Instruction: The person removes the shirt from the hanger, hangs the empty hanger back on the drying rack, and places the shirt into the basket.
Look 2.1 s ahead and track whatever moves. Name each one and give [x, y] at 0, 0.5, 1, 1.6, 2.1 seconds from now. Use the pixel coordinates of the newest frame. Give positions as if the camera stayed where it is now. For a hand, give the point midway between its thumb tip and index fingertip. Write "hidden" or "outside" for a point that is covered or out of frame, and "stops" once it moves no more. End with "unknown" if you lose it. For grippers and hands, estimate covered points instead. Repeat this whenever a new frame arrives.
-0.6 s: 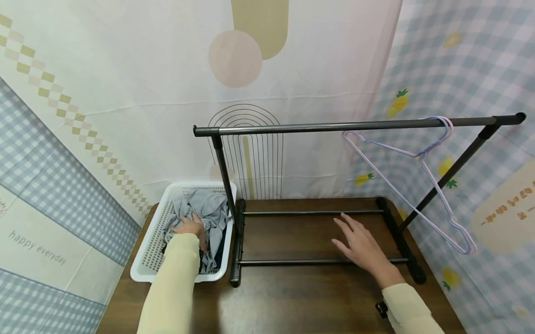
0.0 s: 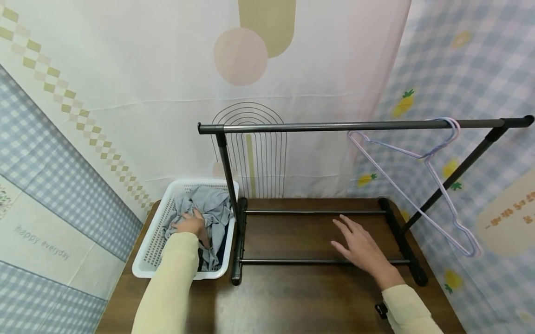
left hand: [205, 226] [212, 195] [234, 202] [229, 207] [230, 212]

